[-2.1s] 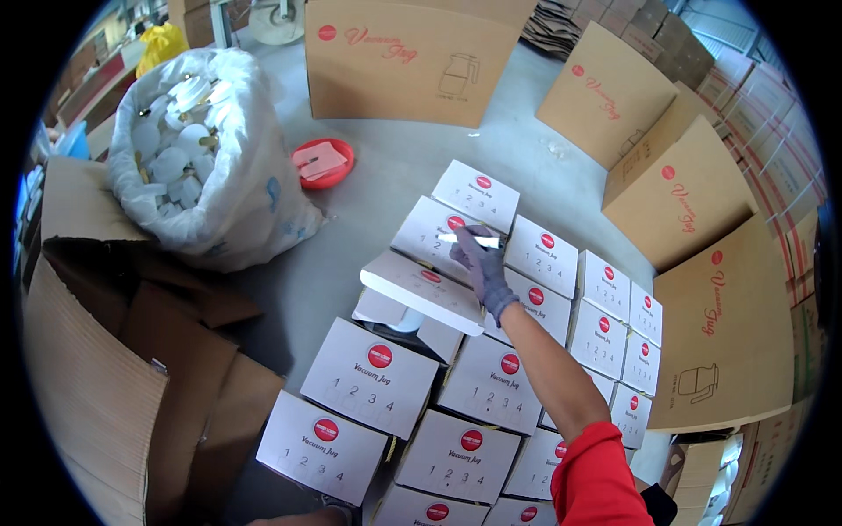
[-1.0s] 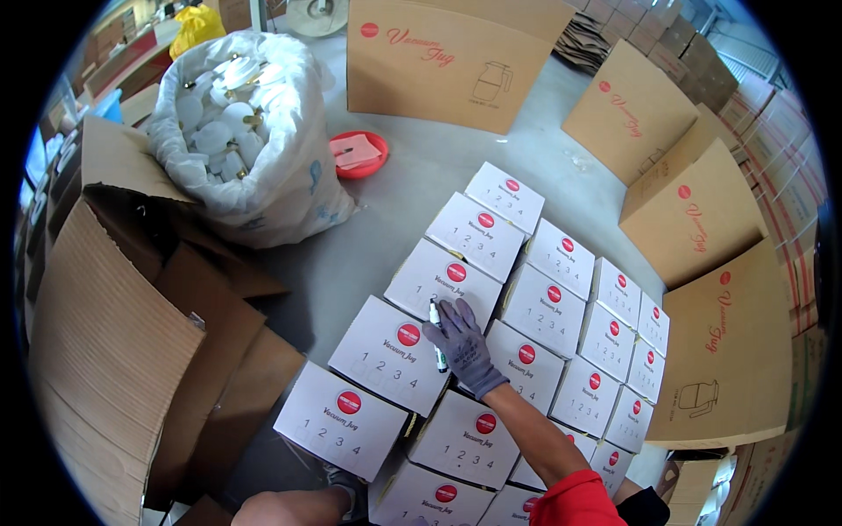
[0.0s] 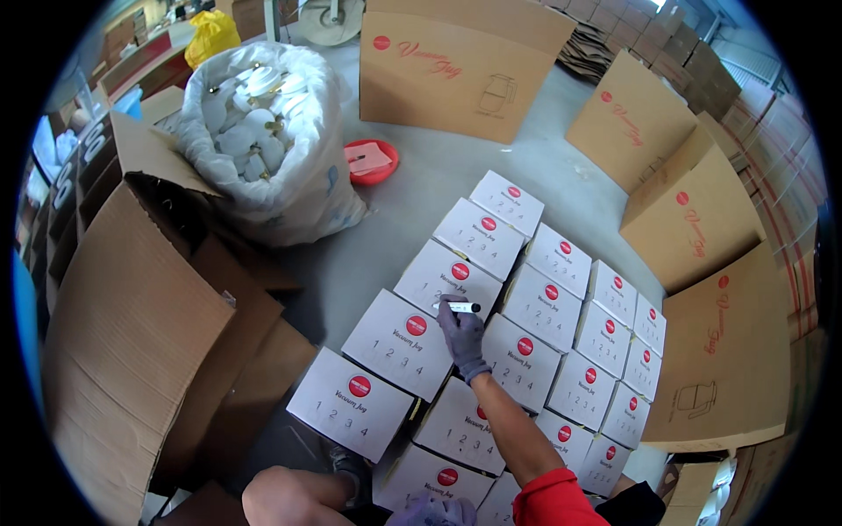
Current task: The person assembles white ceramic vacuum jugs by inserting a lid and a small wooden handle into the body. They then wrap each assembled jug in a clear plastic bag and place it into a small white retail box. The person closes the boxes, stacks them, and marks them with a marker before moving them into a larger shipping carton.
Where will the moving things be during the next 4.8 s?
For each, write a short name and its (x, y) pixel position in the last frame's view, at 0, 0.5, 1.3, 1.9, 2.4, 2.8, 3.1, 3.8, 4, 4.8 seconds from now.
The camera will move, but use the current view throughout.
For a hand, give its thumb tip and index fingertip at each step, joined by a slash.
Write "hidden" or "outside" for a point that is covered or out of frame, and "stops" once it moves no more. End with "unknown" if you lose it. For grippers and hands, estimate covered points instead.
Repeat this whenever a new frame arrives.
white marker pen: (458, 306) (422, 362) (366, 400) outside outside hidden hidden hidden hidden hidden
left hand: outside/(458, 512) (433, 516)/(434, 503) (423, 514)/(427, 507) outside/(494, 494) outside unknown
right hand: (447, 304)/(444, 302) (407, 358)/(400, 356) (359, 402)/(353, 402) outside outside (518, 498)/(523, 480) (490, 501)/(511, 470) (544, 518)/(565, 499) (594, 506)/(576, 511) (631, 459)/(639, 437)

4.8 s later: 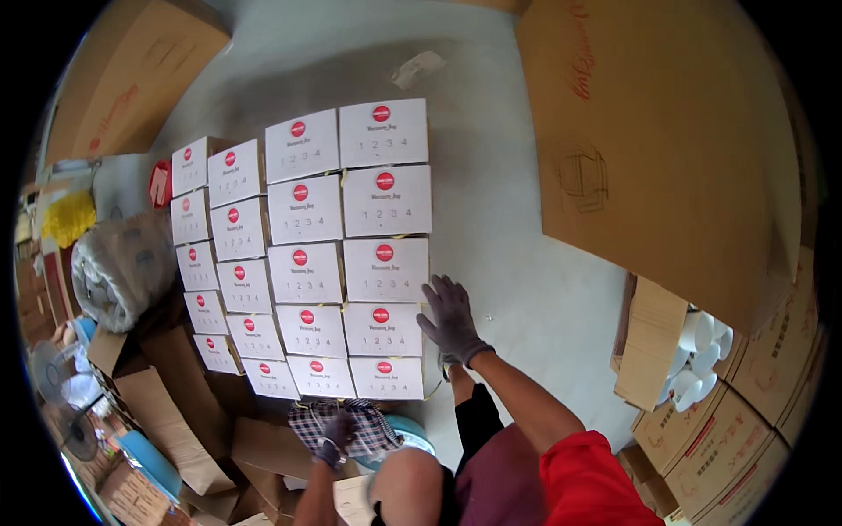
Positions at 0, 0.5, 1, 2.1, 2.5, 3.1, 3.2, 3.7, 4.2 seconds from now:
row of three white jug boxes: (383, 329) (381, 328) (391, 334) hidden hidden (732, 158) (723, 164) (708, 161) (716, 160)
left hand: (344, 414)/(352, 417) (383, 392)/(395, 384) (378, 390)/(392, 378) unknown
right hand: (420, 317)/(427, 286) (393, 267)/(401, 233) (403, 264)/(415, 232) unknown

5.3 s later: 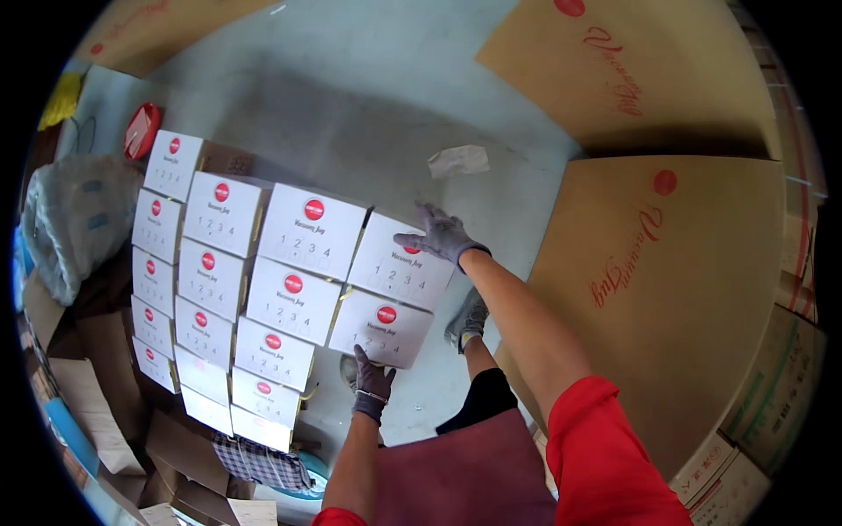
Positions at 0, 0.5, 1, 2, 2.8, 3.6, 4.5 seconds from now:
pair of white jug boxes: (391, 295) (546, 358) (816, 317) (730, 267) (729, 262) hidden hidden
left hand: (356, 349)/(372, 342) (380, 420)/(408, 400) unknown
right hand: (396, 248)/(417, 208) (640, 434)/(676, 352) (785, 396)/(779, 380) (717, 313)/(708, 325) (663, 319)/(689, 314) (398, 423)/(384, 392) (278, 352)/(266, 321)

